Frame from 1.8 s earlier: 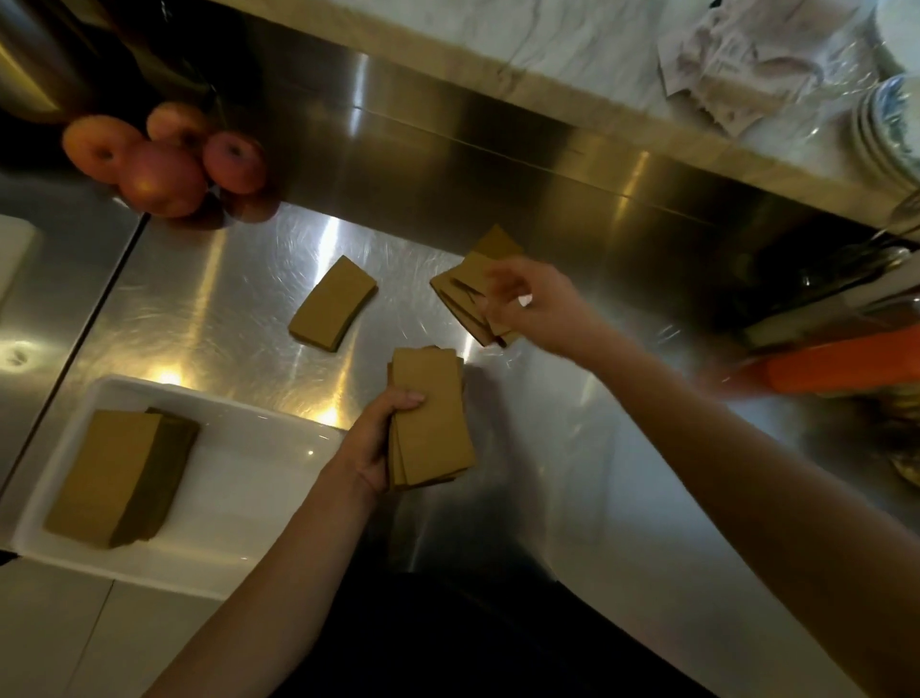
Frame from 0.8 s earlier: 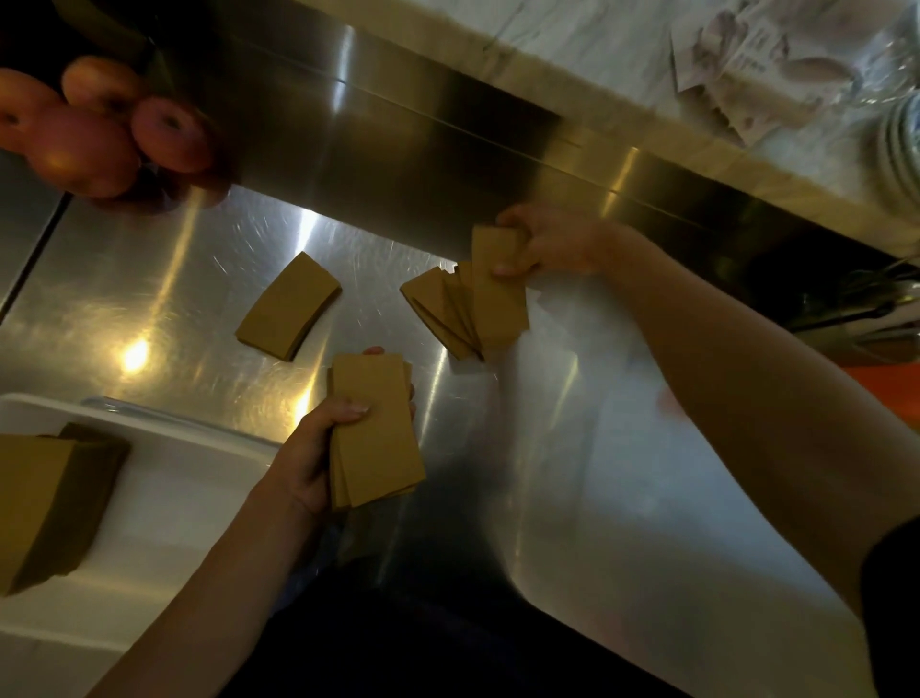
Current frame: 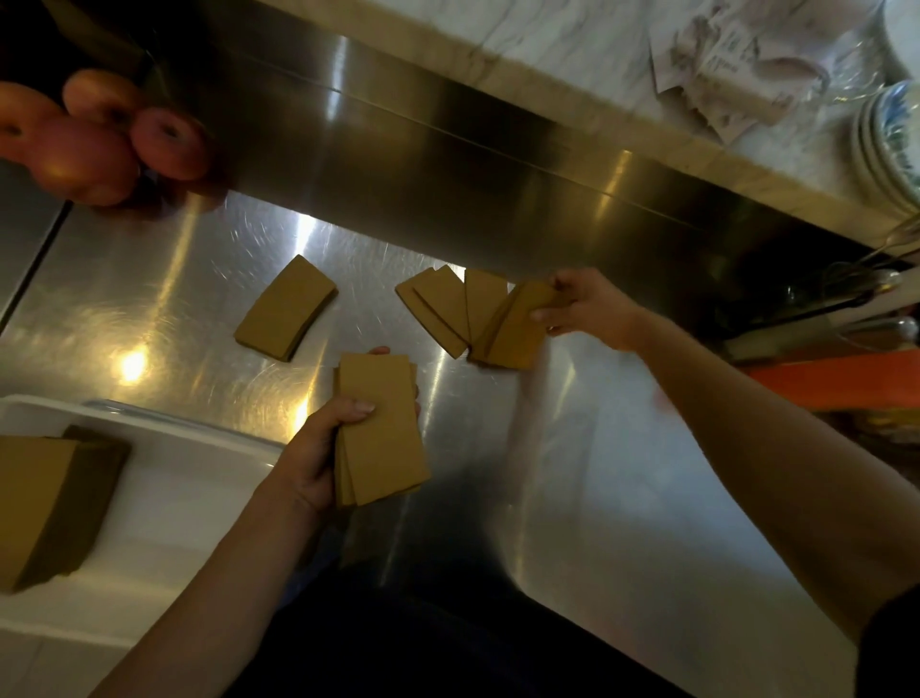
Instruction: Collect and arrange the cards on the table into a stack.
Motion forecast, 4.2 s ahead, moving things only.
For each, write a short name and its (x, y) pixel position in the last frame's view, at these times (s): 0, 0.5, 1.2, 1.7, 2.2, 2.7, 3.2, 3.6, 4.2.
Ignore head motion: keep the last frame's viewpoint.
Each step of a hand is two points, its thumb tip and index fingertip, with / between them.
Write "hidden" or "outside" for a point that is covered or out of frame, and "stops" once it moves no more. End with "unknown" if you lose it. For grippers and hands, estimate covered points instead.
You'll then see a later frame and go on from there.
thick stack of brown cards: (379, 429) (373, 425) (389, 446) (358, 502) (389, 491) (407, 483) (402, 473) (384, 451) (381, 410)
fanned bunch of brown cards: (509, 322) (497, 321) (495, 396) (418, 485) hidden hidden hidden hidden hidden
left hand: (373, 419)/(394, 357) (362, 418)/(385, 354) (388, 432)/(400, 369) (377, 513)/(404, 429) (398, 481)/(392, 431) (409, 442)/(385, 411) (389, 437)/(377, 413) (369, 414)/(357, 398) (365, 372)/(356, 357)
right hand: (536, 315)/(535, 296) (494, 316)/(492, 267) (502, 379)/(498, 332) (404, 463)/(432, 375) (434, 478)/(443, 443) (438, 483)/(456, 437) (456, 441)/(456, 417) (476, 337)/(489, 314) (446, 325)/(446, 270)

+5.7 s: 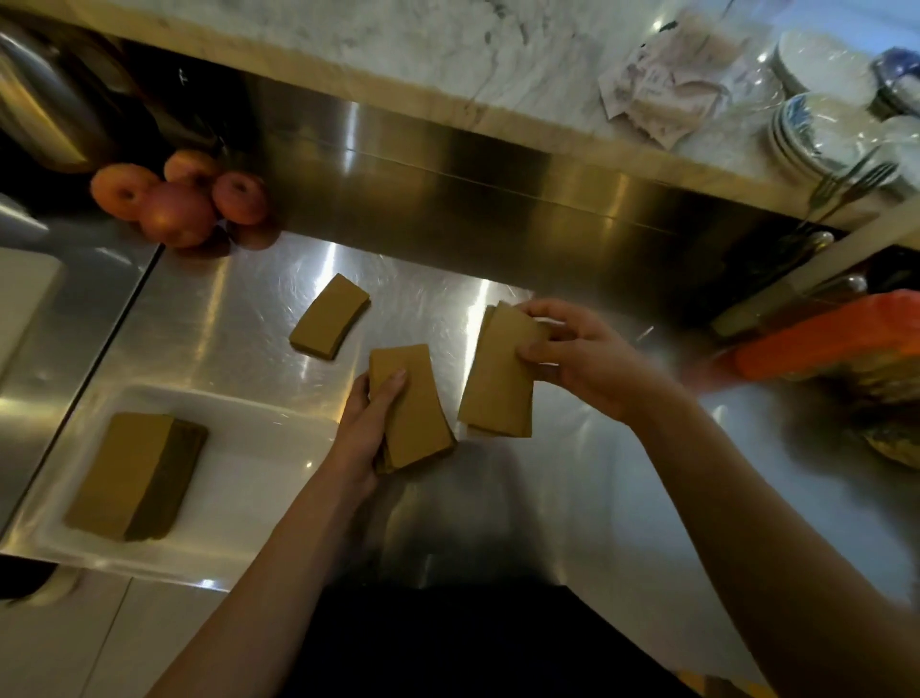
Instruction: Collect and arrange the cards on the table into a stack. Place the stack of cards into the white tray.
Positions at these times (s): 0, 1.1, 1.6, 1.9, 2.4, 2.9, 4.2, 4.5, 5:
thick stack of brown cards: (411, 407) (443, 455) (448, 462) (450, 469) (451, 458) (448, 463) (417, 400) (356, 327) (330, 291)
left hand: (404, 370)/(387, 368) (428, 417)/(408, 376) (423, 415)/(391, 366) (427, 421)/(399, 372) (433, 416)/(426, 389) (433, 424)/(433, 398) (404, 398)/(393, 345) (338, 308)/(344, 302) (325, 272)/(335, 286)
right hand: (520, 350)/(512, 314) (463, 423)/(463, 404) (479, 433)/(476, 396) (475, 437)/(476, 398) (478, 430)/(482, 400) (464, 437)/(467, 404) (428, 379)/(428, 348) (364, 316)/(374, 306) (335, 287)/(349, 291)

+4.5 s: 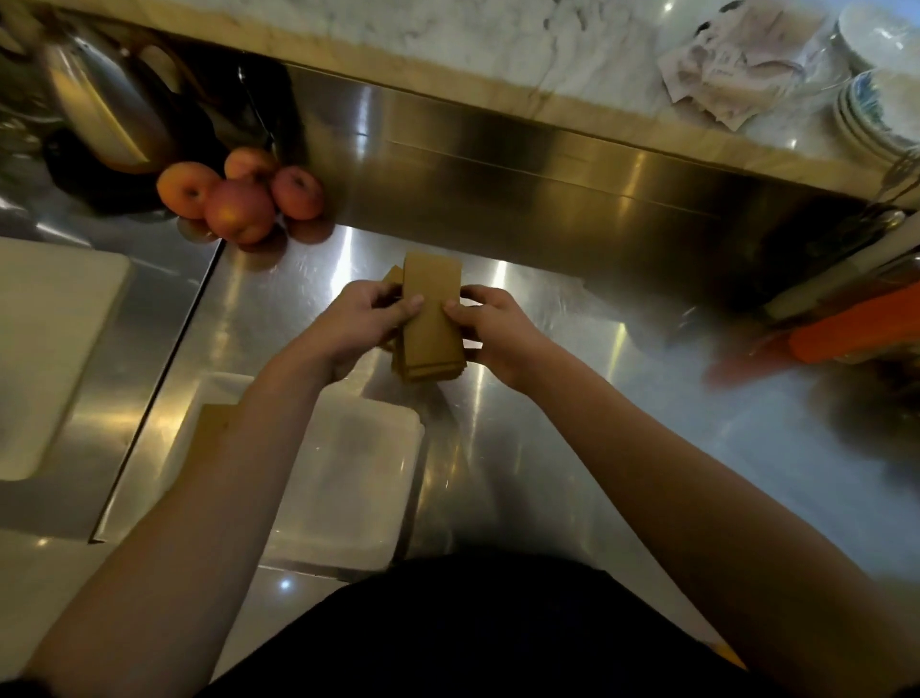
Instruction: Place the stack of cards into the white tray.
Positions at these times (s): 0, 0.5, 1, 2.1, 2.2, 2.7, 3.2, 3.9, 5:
thick stack of brown cards: (431, 315) (393, 282) (388, 286) (393, 294) (393, 293) (409, 308) (520, 376) (627, 448) (633, 449)
left hand: (417, 297)/(417, 291) (390, 263)/(395, 278) (383, 262)/(390, 274) (397, 285)/(375, 280) (396, 286)/(377, 289) (411, 297)/(396, 306) (519, 396)/(508, 347) (632, 488)/(605, 419) (635, 484)/(604, 408)
right hand: (441, 304)/(446, 295) (401, 277)/(411, 282) (396, 284)/(398, 286) (397, 291)/(403, 296) (399, 290)/(406, 295) (423, 308)/(424, 306) (532, 398)/(551, 349) (629, 488)/(636, 419) (627, 488)/(653, 405)

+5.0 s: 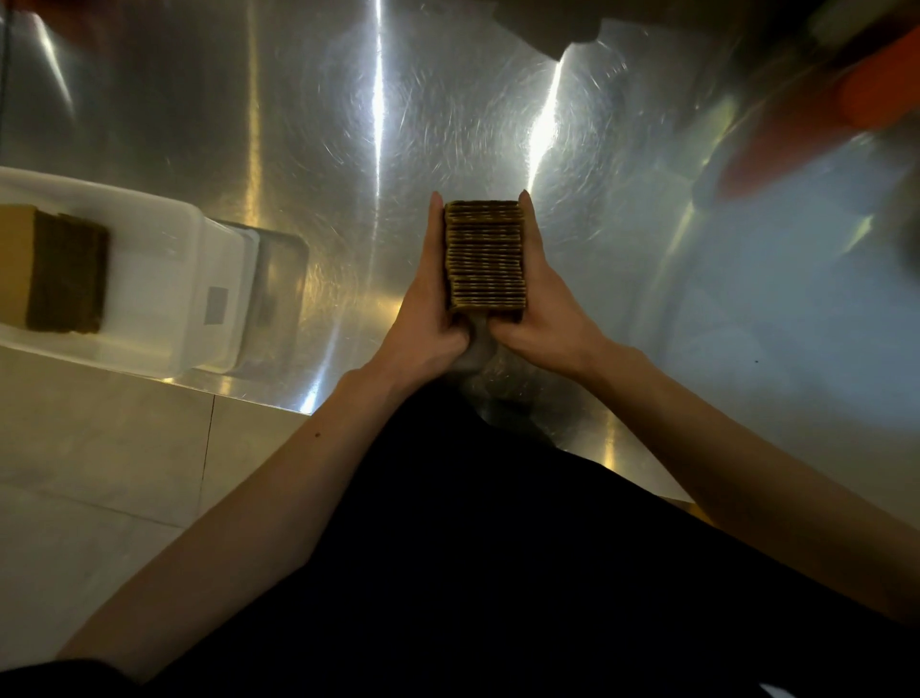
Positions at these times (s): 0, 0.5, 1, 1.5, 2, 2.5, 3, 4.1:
thick stack of brown cards: (484, 258) (482, 260) (485, 253) (487, 253) (487, 250) (484, 234) (377, 242) (92, 262)
left hand: (488, 303)/(434, 196) (478, 300)/(428, 200) (478, 302)/(434, 195) (480, 302)/(443, 201) (486, 297)/(444, 206) (483, 299)/(457, 206) (351, 273)/(349, 215) (87, 276)/(112, 250)
right hand: (473, 308)/(526, 195) (468, 300)/(518, 195) (479, 303)/(499, 212) (478, 301)/(494, 219) (479, 298)/(494, 212) (483, 294)/(488, 215) (370, 269)/(393, 234) (46, 270)/(120, 244)

